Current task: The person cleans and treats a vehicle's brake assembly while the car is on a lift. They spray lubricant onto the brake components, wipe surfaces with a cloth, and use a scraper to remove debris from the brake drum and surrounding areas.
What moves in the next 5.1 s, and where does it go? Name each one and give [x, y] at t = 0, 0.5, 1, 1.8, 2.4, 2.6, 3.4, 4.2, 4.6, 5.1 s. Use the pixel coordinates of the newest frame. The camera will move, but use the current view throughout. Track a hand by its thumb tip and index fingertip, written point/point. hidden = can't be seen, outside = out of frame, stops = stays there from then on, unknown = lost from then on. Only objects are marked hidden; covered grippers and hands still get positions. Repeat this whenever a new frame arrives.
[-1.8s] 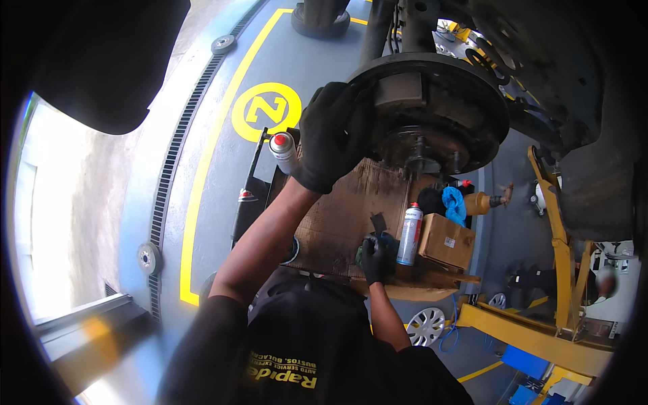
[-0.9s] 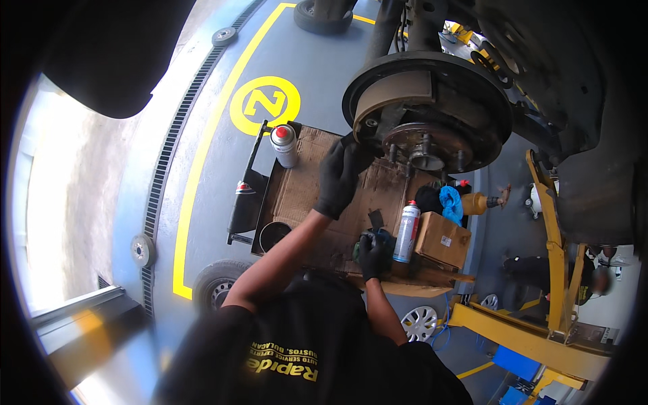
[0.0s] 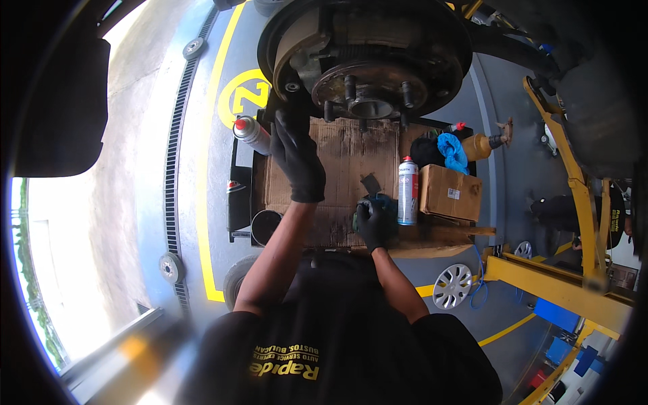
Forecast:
Würth spray can with red nozzle: [253, 135] [253, 135] [249, 130] [367, 249] [479, 216] [492, 204] [487, 183] [426, 129] [345, 114] [335, 161]
dark green cloth: [380, 209] [372, 210] [380, 215] [379, 209] [378, 206] [378, 204] [362, 204] hidden hidden [351, 222]
larger dark sandpaper piece: [275, 106] [341, 190] [360, 227] stops
left hand: [298, 127]/[278, 103] [336, 180]/[341, 183] [268, 129]/[229, 129] [342, 218]/[349, 206] [396, 224]/[385, 209] [391, 222]/[387, 210] [360, 202]/[361, 203] [357, 214]/[370, 197] [376, 228]/[387, 207] [348, 218]/[355, 213]
right hand: [360, 205]/[362, 203] [367, 203]/[370, 198] [399, 213]/[398, 207] [354, 237]/[392, 206] [462, 196]/[519, 184] [474, 201]/[525, 175] [476, 184]/[513, 156] [384, 146]/[437, 70] [304, 139]/[315, 70] [330, 167]/[314, 141]

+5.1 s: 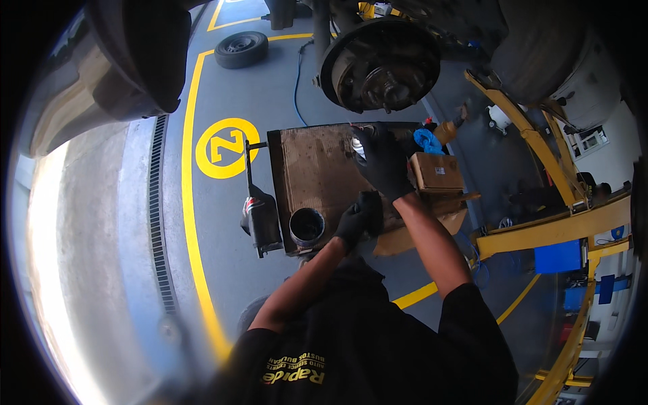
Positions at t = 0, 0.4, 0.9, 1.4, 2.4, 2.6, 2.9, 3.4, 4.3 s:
Würth spray can with red nozzle: [360, 148] [320, 166] [313, 166] [313, 166] hidden hidden hidden hidden hidden
dark green cloth: [371, 211] [368, 213] [379, 219] [481, 291] [546, 335] [550, 330] [562, 306] [570, 267] [562, 237]
left hand: [369, 205]/[372, 201] [367, 224]/[369, 218] [374, 236]/[373, 226] [475, 294]/[476, 277] [542, 327]/[541, 325] [549, 329]/[549, 328] [564, 303]/[564, 302] [568, 264]/[568, 264] [561, 232]/[562, 231]
right hand: [362, 149]/[354, 126] [293, 166]/[281, 151] [423, 216]/[422, 209] [492, 302]/[488, 296] [546, 333]/[546, 334] [551, 331]/[552, 329] [563, 310]/[562, 307] [573, 270]/[572, 268] [576, 226]/[575, 225]

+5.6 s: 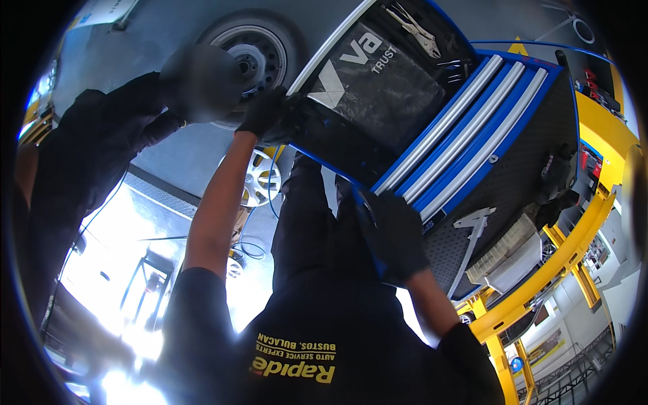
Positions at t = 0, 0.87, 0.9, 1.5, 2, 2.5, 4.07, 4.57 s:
dark green cloth: [280, 124] [322, 155] [328, 154] [335, 155] [332, 154] [274, 152] [309, 377] [283, 377]
blue and black screwdriver: hidden [370, 117] [370, 117] [370, 117] [348, 131] hidden [311, 358] [277, 368]
blue tool cabinet drawer: [370, 101] [353, 107] [353, 107] [353, 107] [353, 107] [371, 86] hidden hidden
gray plastic bag with white lettering: [373, 81] [388, 74] [390, 73] [389, 76] [370, 63] [371, 66] hidden hidden
left hand: [287, 99]/[283, 98] [357, 149]/[363, 136] [363, 152]/[369, 140] [391, 151]/[387, 139] [370, 150]/[377, 131] [280, 119]/[276, 116] [314, 377]/[313, 375] [282, 380]/[281, 379]
right hand: [365, 211]/[367, 191] [378, 64]/[375, 43] [381, 61]/[378, 41] [374, 64]/[375, 46] [358, 87]/[356, 72] [363, 121]/[356, 101] [317, 367]/[314, 364] [278, 375]/[275, 372]

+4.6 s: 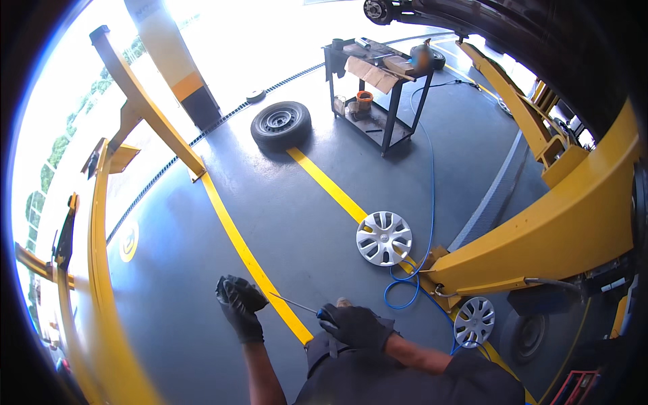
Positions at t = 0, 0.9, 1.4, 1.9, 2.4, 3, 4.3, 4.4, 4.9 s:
dark green cloth: [246, 294] [292, 52] [342, 9] outside outside outside outside outside outside
blue and black screwdriver: [316, 312] [350, 94] [373, 28] [391, 3] [391, 3] hidden [391, 3] [391, 3] [398, 11]
left hand: [231, 281]/[235, 277] [292, 51]/[296, 50] [342, 6]/[346, 5] outside outside outside outside outside outside
right hand: [321, 320]/[325, 312] [342, 85]/[347, 86] [365, 20]/[368, 18] outside [388, 0]/outside outside [383, 1]/outside [382, 1]/outside [389, 7]/[389, 1]

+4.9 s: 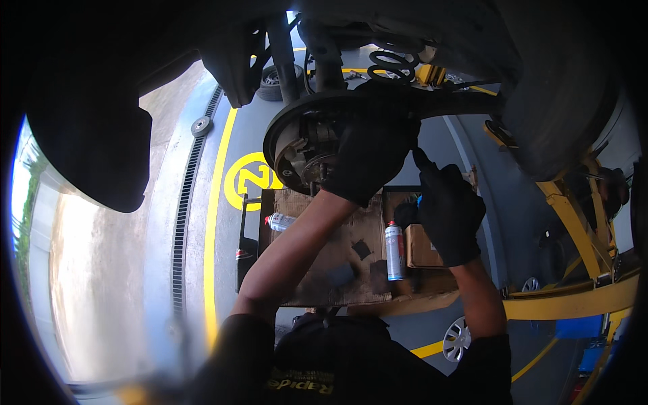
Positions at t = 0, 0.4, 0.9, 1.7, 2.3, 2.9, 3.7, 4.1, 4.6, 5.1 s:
dark green cloth: [387, 111] [293, 146] [300, 150] [277, 129] [273, 182] [274, 142] [272, 145] [335, 111] [296, 96] [300, 85]
blue and black screwdriver: [417, 152] [335, 139] [315, 215] [264, 195] hidden hidden hidden [360, 158] [424, 191] [326, 105]
left hand: [405, 139]/[409, 121] [275, 134]/[270, 121] [267, 157]/[265, 144] [294, 122]/[298, 99] [271, 167]/[270, 156] [282, 133]/[275, 118] [276, 145]/[273, 130] [338, 127]/[337, 101] [270, 79]/[263, 62] [294, 96]/[292, 68]
right hand: [433, 186]/[421, 153] [371, 167]/[338, 130] [329, 238]/[330, 205] [259, 216]/[272, 185] [253, 210]/[256, 193] [259, 187]/[249, 197] [259, 191]/[249, 185] [371, 164]/[348, 166] [410, 213]/[418, 170] [344, 100]/[339, 79]

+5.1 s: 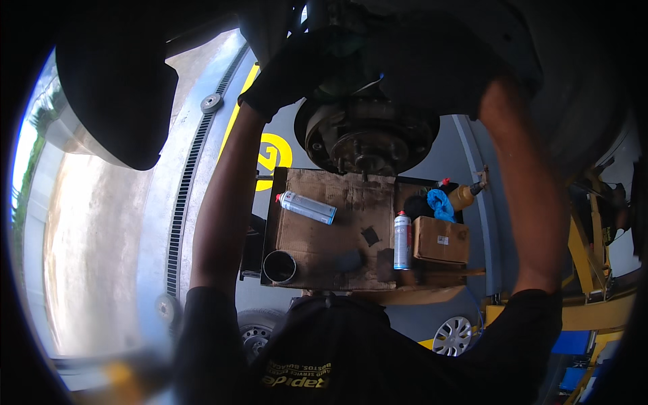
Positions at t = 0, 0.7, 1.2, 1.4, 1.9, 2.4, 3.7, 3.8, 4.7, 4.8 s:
dark green cloth: [344, 61] [355, 64] [380, 61] [425, 63] [393, 70] [392, 66] [305, 168] [331, 181] [439, 157] [439, 141]
blue and black screwdriver: [378, 80] [385, 74] [405, 79] [467, 96] [427, 89] [433, 84] [325, 186] [347, 194] [450, 174] [449, 165]
left hand: [337, 70]/[338, 43] [343, 77]/[345, 47] [367, 68]/[370, 43] [409, 55]/[413, 32] [401, 68]/[411, 43] [395, 65]/[404, 38] [307, 172]/[305, 161] [331, 181]/[333, 175] [423, 162]/[440, 159] [423, 157]/[440, 154]
right hand: [397, 78]/[393, 59] [402, 76]/[406, 64] [429, 79]/[430, 68] [490, 110]/[490, 89] [446, 79]/[440, 67] [456, 73]/[446, 62] [318, 211]/[327, 189] [341, 214]/[348, 195] [450, 179]/[452, 170] [448, 175]/[451, 166]

